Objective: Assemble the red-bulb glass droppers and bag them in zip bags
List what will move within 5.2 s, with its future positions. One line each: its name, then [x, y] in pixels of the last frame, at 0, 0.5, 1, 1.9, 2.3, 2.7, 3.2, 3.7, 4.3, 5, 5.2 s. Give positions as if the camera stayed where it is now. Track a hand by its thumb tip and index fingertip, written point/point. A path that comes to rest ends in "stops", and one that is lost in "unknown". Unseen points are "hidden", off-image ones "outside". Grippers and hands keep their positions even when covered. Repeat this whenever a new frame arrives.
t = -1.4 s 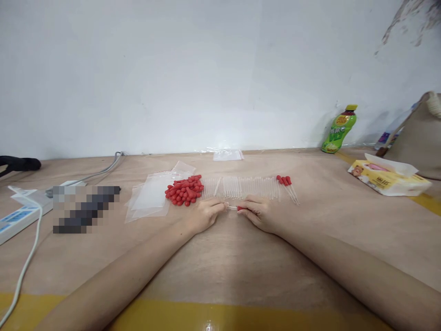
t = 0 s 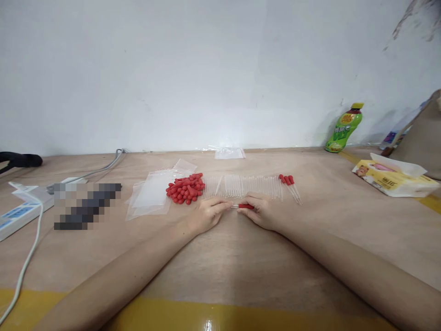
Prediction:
red rubber bulb: [245, 206] [243, 206] [243, 200] [269, 161] [290, 172] [295, 174] [290, 176] stops
clear glass dropper tube: [231, 206] [230, 205] [228, 201] [262, 182] [296, 189] [299, 191] stops
red rubber bulb: hidden hidden hidden hidden hidden hidden hidden hidden [197, 175] [199, 160] [216, 186]
clear glass dropper tube: hidden hidden hidden hidden hidden hidden hidden [279, 188] [237, 196] stops
left hand: [225, 207]/[236, 205] [227, 208]/[237, 205] [227, 206]/[232, 201] [227, 203]/[229, 189] [230, 205]/[234, 199] [229, 206]/[234, 202] [225, 201]/[227, 198] [212, 189]/[210, 186] [199, 174]/[198, 172] [206, 160]/[206, 159] [217, 184]/[221, 184]
right hand: [241, 210]/[238, 209] [238, 209]/[235, 208] [245, 205]/[241, 198] [265, 166]/[267, 156] [286, 175]/[289, 173] [289, 175]/[289, 175] [282, 178]/[289, 183] [275, 185]/[287, 187] [245, 199]/[247, 201] [246, 201]/[239, 201] [250, 200]/[244, 199]

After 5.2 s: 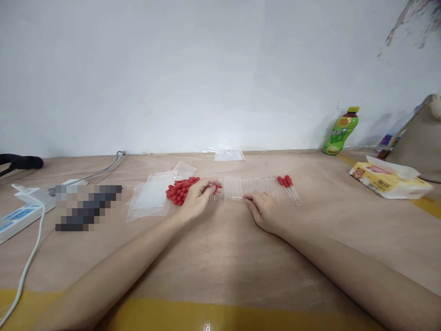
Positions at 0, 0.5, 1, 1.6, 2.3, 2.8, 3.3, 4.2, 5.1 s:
red rubber bulb: [216, 188] [222, 199] [223, 201] [226, 209] [223, 207] [222, 210] [223, 212] [285, 172] [281, 176]
clear glass dropper tube: [238, 198] [239, 199] [238, 202] [240, 207] [239, 206] [239, 210] [238, 212] [295, 181] hidden
left hand: [216, 186]/[220, 186] [224, 201]/[222, 194] [229, 205]/[229, 204] [230, 210]/[232, 212] [231, 211]/[231, 209] [232, 214]/[233, 211] [232, 215]/[233, 213] [227, 212]/[229, 210] [226, 212]/[229, 211]
right hand: [249, 202]/[243, 201] [247, 203]/[241, 201] [243, 206]/[238, 204] [246, 208]/[240, 208] [248, 208]/[241, 208] [243, 211]/[242, 215] [238, 210]/[241, 221] [290, 179]/[295, 184] [279, 182]/[286, 189]

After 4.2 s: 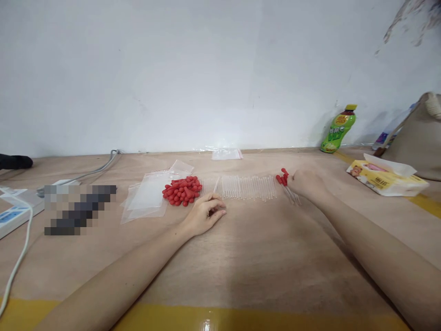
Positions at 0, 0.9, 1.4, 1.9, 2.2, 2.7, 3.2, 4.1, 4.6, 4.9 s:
clear glass dropper tube: [294, 179] hidden hidden hidden [289, 192] stops
red rubber bulb: hidden hidden hidden [193, 180] [196, 178] [221, 212] [221, 203] [225, 211] stops
clear glass dropper tube: hidden hidden [271, 187] [257, 186] [241, 193] [242, 199] [238, 204] [240, 210] stops
left hand: [225, 212]/[227, 209] [224, 211]/[227, 211] [201, 188]/[195, 182] [202, 180]/[193, 185] [203, 176]/[200, 179] [226, 213]/[224, 208] [225, 205]/[226, 206] [231, 214]/[233, 215] [231, 214]/[233, 206] [232, 217]/[235, 208]
right hand: [288, 178]/[293, 182] [277, 180]/[284, 187] [275, 184]/[278, 187] [258, 186]/[261, 189] [251, 201]/[244, 198] [252, 204]/[244, 200] [247, 208]/[240, 206] [247, 210]/[244, 214] [247, 210]/[244, 213] [246, 211]/[244, 216]

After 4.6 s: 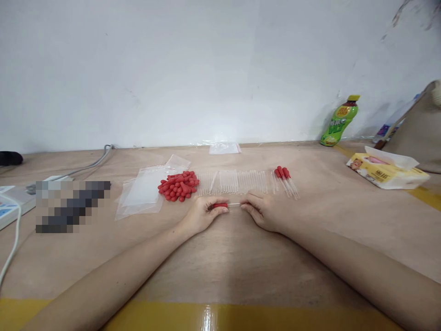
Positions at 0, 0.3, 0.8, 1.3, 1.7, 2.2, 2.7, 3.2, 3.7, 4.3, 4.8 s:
red rubber bulb: [220, 205] [222, 208] [220, 210] [248, 171] [275, 169] [271, 168] [273, 172] stops
clear glass dropper tube: [237, 204] [237, 207] [235, 208] [263, 178] [284, 182] [279, 182] [280, 184] [281, 185] stops
red rubber bulb: hidden hidden hidden hidden hidden hidden hidden hidden hidden [184, 184] [218, 205]
clear glass dropper tube: hidden hidden hidden hidden hidden hidden hidden [268, 180] [238, 197] [235, 201] [239, 195]
left hand: [228, 209]/[230, 201] [230, 213]/[232, 203] [229, 213]/[233, 199] [225, 207]/[226, 193] [226, 209]/[230, 200] [226, 209]/[230, 201] [226, 210]/[231, 202] [226, 209]/[231, 202] [210, 191]/[203, 195] [191, 187]/[186, 182] [220, 206]/[226, 198]
right hand: [245, 205]/[242, 208] [243, 206]/[241, 211] [239, 208]/[242, 214] [265, 181]/[266, 189] [277, 176]/[284, 188] [275, 177]/[279, 186] [273, 179]/[277, 185] [274, 181]/[276, 183] [250, 199]/[250, 203] [243, 202]/[241, 201] [247, 197]/[247, 199]

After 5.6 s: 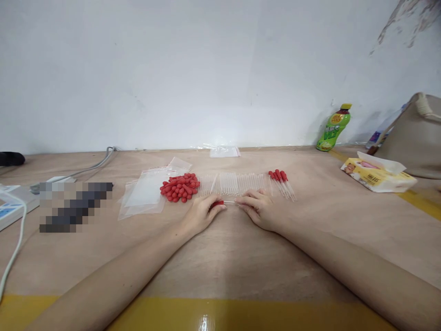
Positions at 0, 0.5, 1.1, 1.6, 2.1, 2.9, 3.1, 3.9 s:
red rubber bulb: [218, 202] [221, 208] [218, 206] [220, 208] [220, 210] [221, 208] [221, 208] [250, 170]
clear glass dropper tube: [232, 202] [235, 206] [234, 204] [236, 207] [235, 209] [235, 207] [235, 208] [263, 180]
left hand: [225, 205]/[223, 206] [227, 211]/[226, 211] [227, 209]/[226, 206] [228, 212]/[229, 197] [227, 213]/[230, 197] [227, 212]/[228, 208] [227, 212]/[228, 209] [225, 207]/[226, 204]
right hand: [242, 205]/[235, 204] [244, 206]/[235, 206] [241, 206]/[236, 205] [242, 207]/[241, 210] [238, 207]/[243, 216] [239, 207]/[244, 216] [238, 207]/[243, 217] [262, 180]/[262, 188]

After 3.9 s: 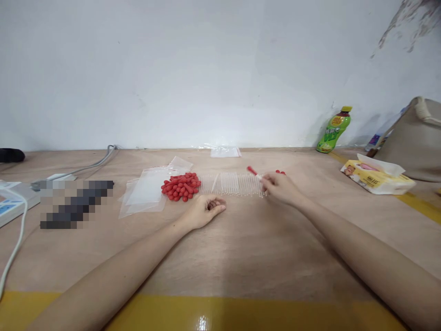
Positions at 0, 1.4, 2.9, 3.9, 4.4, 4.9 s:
red rubber bulb: [252, 170] [272, 175] stops
clear glass dropper tube: [264, 180] hidden [281, 190] stops
red rubber bulb: hidden [215, 208] [221, 197] [221, 196] [224, 205] [222, 202]
clear glass dropper tube: hidden [268, 185] [237, 196] [235, 198] [238, 205] [237, 201]
left hand: [226, 207]/[227, 203] [227, 212]/[222, 214] [225, 200]/[218, 200] [224, 200]/[225, 199] [228, 207]/[229, 209] [227, 205]/[231, 202]
right hand: [263, 181]/[263, 188] [272, 186]/[274, 190] [245, 200]/[242, 199] [242, 204]/[238, 203] stops

